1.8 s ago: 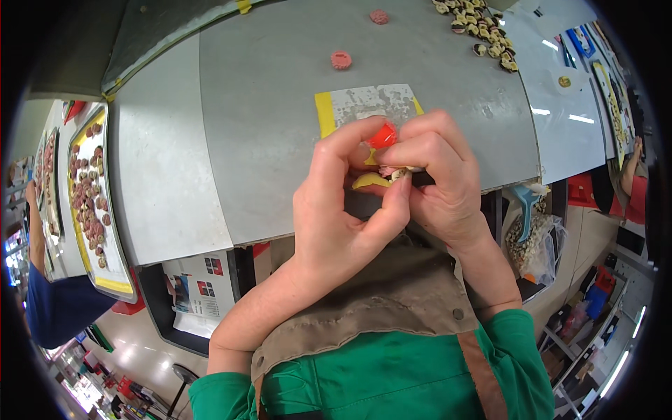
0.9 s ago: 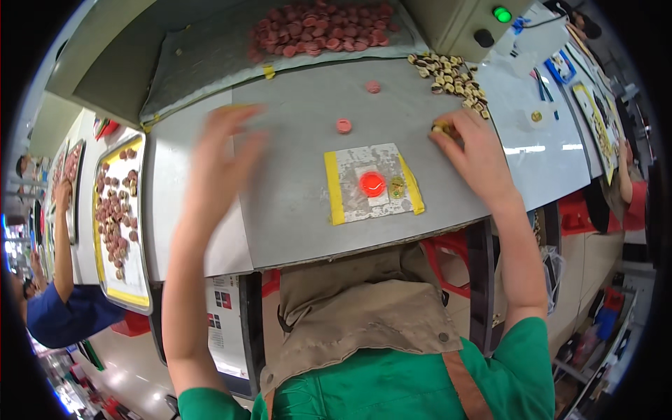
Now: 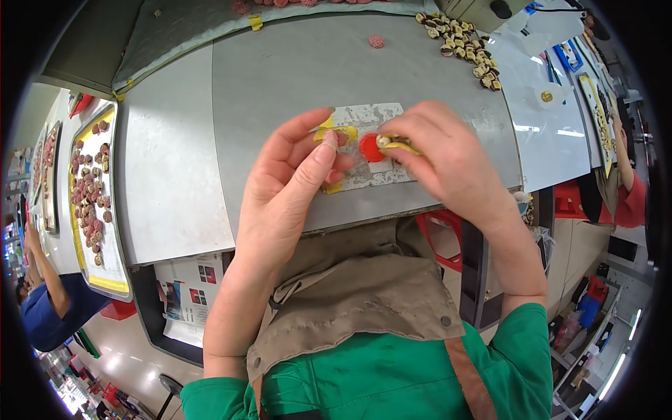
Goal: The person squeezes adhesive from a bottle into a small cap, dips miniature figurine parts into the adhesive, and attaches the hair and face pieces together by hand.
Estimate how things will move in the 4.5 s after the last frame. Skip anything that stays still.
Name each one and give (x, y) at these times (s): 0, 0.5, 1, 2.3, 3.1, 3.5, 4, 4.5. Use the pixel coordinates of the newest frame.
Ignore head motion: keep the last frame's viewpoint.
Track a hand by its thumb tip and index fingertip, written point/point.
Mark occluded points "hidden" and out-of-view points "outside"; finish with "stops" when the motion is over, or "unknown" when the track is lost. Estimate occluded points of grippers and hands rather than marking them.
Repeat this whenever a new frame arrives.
pink hair piece: (339, 139) (340, 147) (341, 152) (351, 179) hidden hidden hidden hidden
cream and brown face piece: (383, 141) (381, 144) (352, 146) (358, 184) hidden hidden hidden hidden
pink hair piece: (377, 41) (377, 41) (377, 41) (377, 41) (377, 41) (386, 49) (284, 130) (333, 141)
left hand: (326, 142)/(332, 119) (323, 145)/(339, 132) (335, 168)/(334, 137) (363, 194)/(337, 128) (102, 161)/(93, 145) (389, 55)/(391, 39) (266, 122)/(289, 106) (310, 147)/(328, 122)
right hand: (399, 150)/(394, 132) (389, 154)/(384, 137) (353, 161)/(356, 139) (347, 186)/(352, 163) (462, 61)/(459, 45) (453, 103)/(451, 93) (462, 105)/(454, 88) (451, 113)/(449, 98)

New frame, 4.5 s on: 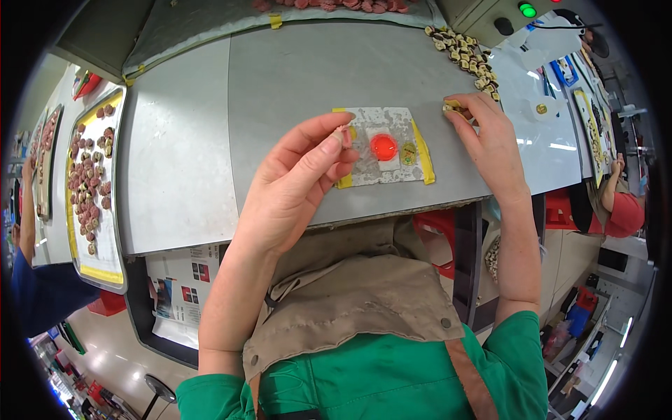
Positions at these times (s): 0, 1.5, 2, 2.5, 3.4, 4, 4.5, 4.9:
pink hair piece: (344, 138) (368, 166) (366, 175) (85, 171) hidden hidden hidden hidden
cream and brown face piece: (448, 107) (381, 171) (378, 174) hidden hidden hidden hidden hidden
pink hair piece: hidden hidden hidden hidden hidden (363, 123) (355, 133) (350, 135)
cream and brown face piece: hidden hidden hidden (476, 78) (444, 109) (432, 106) (426, 107) (427, 111)
left hand: (330, 137)/(344, 117) (372, 168)/(352, 123) (377, 182)/(361, 133) (87, 171)/(83, 162) (297, 44)/(288, 36) (345, 115)/(361, 101) (335, 131)/(353, 110) (330, 133)/(351, 111)
right hand: (453, 117)/(452, 104) (359, 187)/(368, 152) (362, 177)/(377, 158) (485, 87)/(488, 76) (456, 123)/(448, 110) (446, 96)/(436, 91) (439, 115)/(434, 101) (439, 120)/(437, 101)

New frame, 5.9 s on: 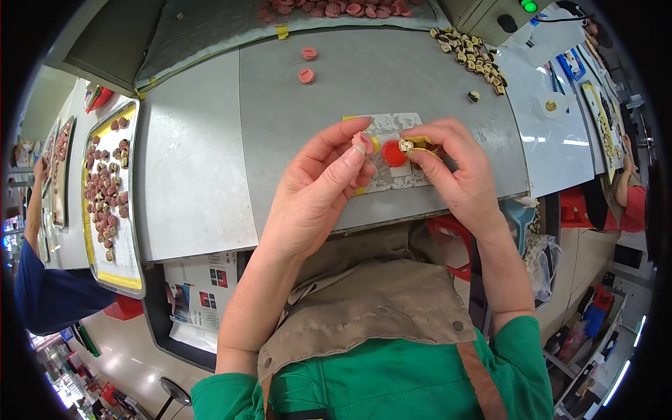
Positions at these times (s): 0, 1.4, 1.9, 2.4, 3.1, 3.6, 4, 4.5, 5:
pink hair piece: (363, 143) (405, 178) (99, 204) hidden hidden hidden hidden hidden hidden
cream and brown face piece: (405, 146) (408, 185) hidden hidden hidden hidden hidden hidden hidden
pink hair piece: (307, 76) (307, 76) (307, 76) (308, 74) (360, 145) (355, 147) stops
cream and brown face piece: (474, 97) (474, 97) (474, 97) (452, 113) (434, 147) (431, 151) (455, 115) (453, 109) (435, 126)
left hand: (349, 143)/(363, 126) (407, 191)/(405, 140) (106, 199)/(102, 192) (312, 82)/(312, 61) (350, 142)/(359, 127) unknown
right hand: (418, 156)/(410, 139) (399, 187)/(409, 169) (490, 108)/(491, 91) (459, 125)/(454, 108) (451, 132)/(441, 120) (441, 162)/(436, 141) (462, 126)/(453, 107) (457, 115)/(457, 98) (447, 134)/(444, 117)

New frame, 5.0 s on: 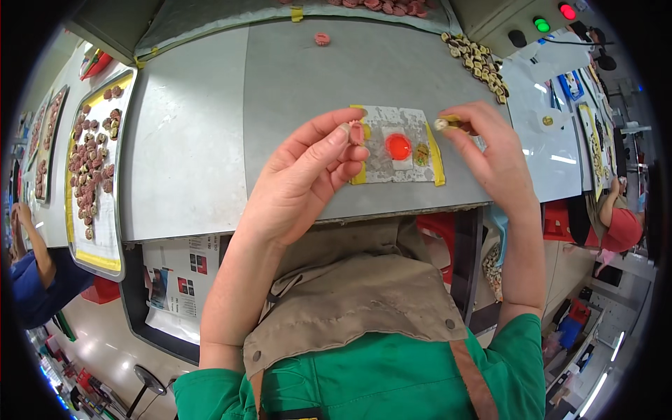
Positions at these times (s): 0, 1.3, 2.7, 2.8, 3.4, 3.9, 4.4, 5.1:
pink hair piece: (356, 133) (400, 149) hidden hidden hidden hidden hidden hidden
cream and brown face piece: (442, 124) (403, 154) hidden hidden hidden hidden hidden hidden
pink hair piece: (321, 40) (321, 40) (321, 40) (321, 40) (339, 116) (372, 129) (371, 138) (382, 135)
cream and brown face piece: hidden hidden hidden hidden (452, 103) (449, 111) (403, 143) (398, 134)
left hand: (335, 130)/(358, 114) (387, 153)/(392, 138) (136, 109)/(125, 90) (240, 60)/(235, 36) (363, 108)/(354, 97) (370, 122)/(378, 109) (363, 129)/(374, 112) (383, 144)/(383, 129)
right hand: (453, 134)/(451, 117) (394, 169)/(408, 143) (482, 76)/(488, 67) (486, 83)/(493, 75) (446, 111)/(455, 98) (456, 121)/(453, 106) (414, 152)/(408, 137) (401, 151)/(401, 128)

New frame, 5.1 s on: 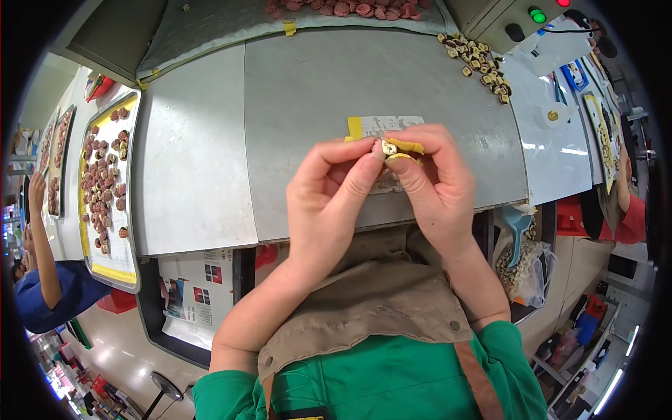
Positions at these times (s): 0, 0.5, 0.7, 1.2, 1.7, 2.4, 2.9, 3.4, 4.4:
pink hair piece: (378, 147) (388, 167) (392, 175) hidden hidden hidden hidden hidden hidden
cream and brown face piece: (390, 148) (399, 174) (401, 176) hidden hidden hidden hidden hidden hidden
pile of pink hair pieces: (346, 8) (346, 8) (346, 8) (346, 8) (346, 8) (354, 0) (384, 30) (389, 32) (369, 47)
left hand: (374, 160)/(375, 143) (386, 177)/(368, 137) (403, 186)/(380, 139) (180, 160)/(164, 139) (241, 49)/(216, 28) outside (366, 9)/outside outside outside
right hand: (393, 165)/(392, 141) (372, 191)/(388, 156) (383, 180)/(397, 159) (434, 193)/(452, 159) (405, 27)/(398, 3) outside outside outside outside

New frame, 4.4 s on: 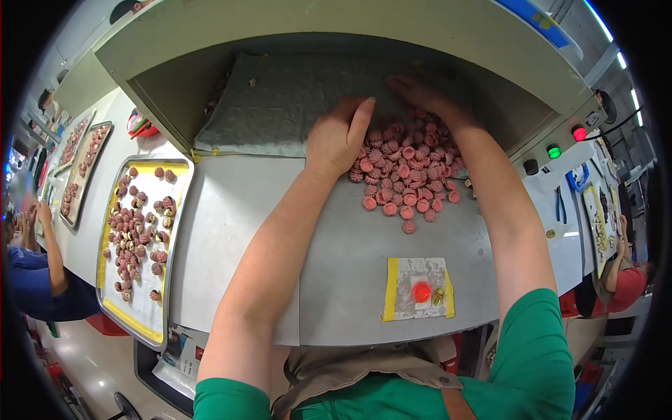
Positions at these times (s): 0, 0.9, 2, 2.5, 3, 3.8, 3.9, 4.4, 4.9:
pile of pink hair pieces: (407, 168) (412, 212) stops
pink hair piece: hidden hidden (388, 305) (398, 303) (403, 311) (406, 310) (408, 310) (416, 309) (429, 313)
cream and brown face piece: hidden (489, 204) (469, 262) (464, 261) (464, 266) (424, 297) (424, 296) (439, 290) (434, 312)
left hand: (367, 103)/(363, 103) (365, 209)/(371, 189) (393, 308)/(398, 284) (384, 307)/(398, 281) (396, 316)/(404, 290) (401, 319)/(403, 293) unknown
right hand: (390, 84)/(390, 79) (495, 207)/(495, 197) (479, 272)/(475, 259) (480, 266)/(483, 253) (470, 276)/(468, 264) (432, 306)/(431, 295) (431, 306)/(432, 296) (446, 302)/(442, 289) (434, 323)/(442, 309)

